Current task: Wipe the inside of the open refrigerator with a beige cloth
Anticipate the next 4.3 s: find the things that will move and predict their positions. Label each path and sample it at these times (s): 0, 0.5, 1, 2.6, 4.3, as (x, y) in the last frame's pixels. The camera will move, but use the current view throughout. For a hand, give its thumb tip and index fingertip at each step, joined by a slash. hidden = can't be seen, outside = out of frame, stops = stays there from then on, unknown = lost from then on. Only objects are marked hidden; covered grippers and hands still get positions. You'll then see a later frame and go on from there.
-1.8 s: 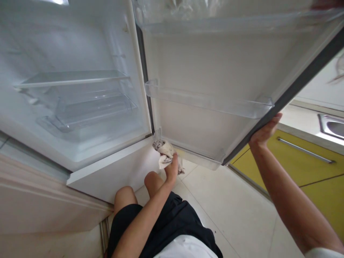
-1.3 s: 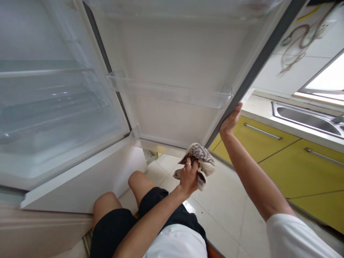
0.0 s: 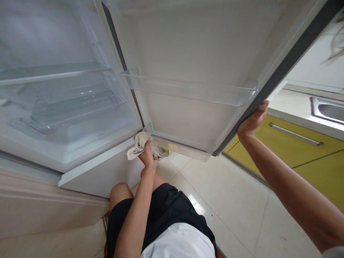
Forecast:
beige patterned cloth: (144, 147) (184, 158) hidden (200, 145) (119, 137)
left hand: (149, 142)/(143, 141) (194, 159)/(185, 152) unknown

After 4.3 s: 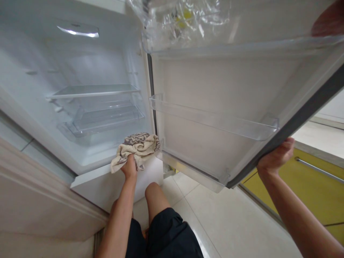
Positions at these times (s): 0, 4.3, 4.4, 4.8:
beige patterned cloth: (135, 149) hidden hidden (190, 169)
right hand: (293, 141)/(279, 147) (193, 199)/(195, 173) (180, 199)/(186, 166) (183, 180)/(194, 161)

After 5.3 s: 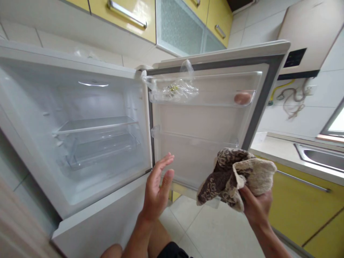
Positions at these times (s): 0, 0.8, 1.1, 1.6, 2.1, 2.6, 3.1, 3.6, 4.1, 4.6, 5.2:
beige patterned cloth: (236, 176) (192, 144) (157, 138) (161, 137) (178, 149) (217, 162) (227, 159) (241, 156) (215, 141) (215, 143) (215, 145)
left hand: (172, 172)/(173, 161) (190, 189)/(189, 185) (191, 188)/(190, 185) (191, 193)/(188, 185) (190, 194)/(188, 182) (189, 193)/(189, 181) (189, 192)/(189, 181) (189, 193)/(189, 181) (191, 193)/(191, 181) stops
right hand: (236, 180)/(245, 176) (192, 149)/(195, 131) (158, 141)/(154, 129) (146, 143)/(145, 143) (170, 151)/(169, 146) (210, 159)/(214, 151) unknown

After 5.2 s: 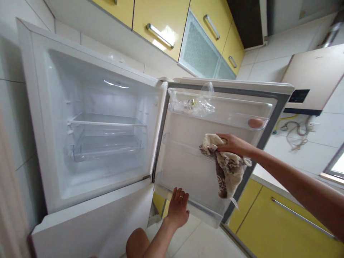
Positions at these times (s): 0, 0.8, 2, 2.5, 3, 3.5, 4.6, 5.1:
beige patterned cloth: (225, 162) (191, 130) (262, 141) (214, 125) (171, 124) (206, 133) hidden hidden
left hand: (190, 212)/(189, 196) (190, 215)/(187, 198) (187, 213)/(186, 195) (189, 215)/(187, 195) (191, 219)/(189, 192) (187, 217)/(188, 192) (188, 214)/(189, 194) (189, 209)/(191, 196)
right hand: (217, 148)/(212, 142) (184, 132)/(178, 130) (269, 151)/(270, 144) (216, 123)/(208, 117) (163, 124)/(159, 123) (205, 135)/(201, 134) unknown

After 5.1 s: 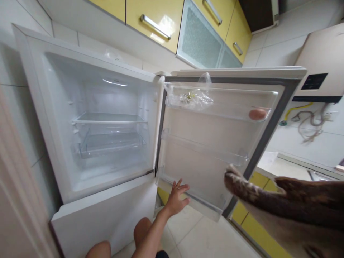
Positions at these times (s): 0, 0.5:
left hand: (189, 201)/(191, 189) (179, 194)/(179, 189)

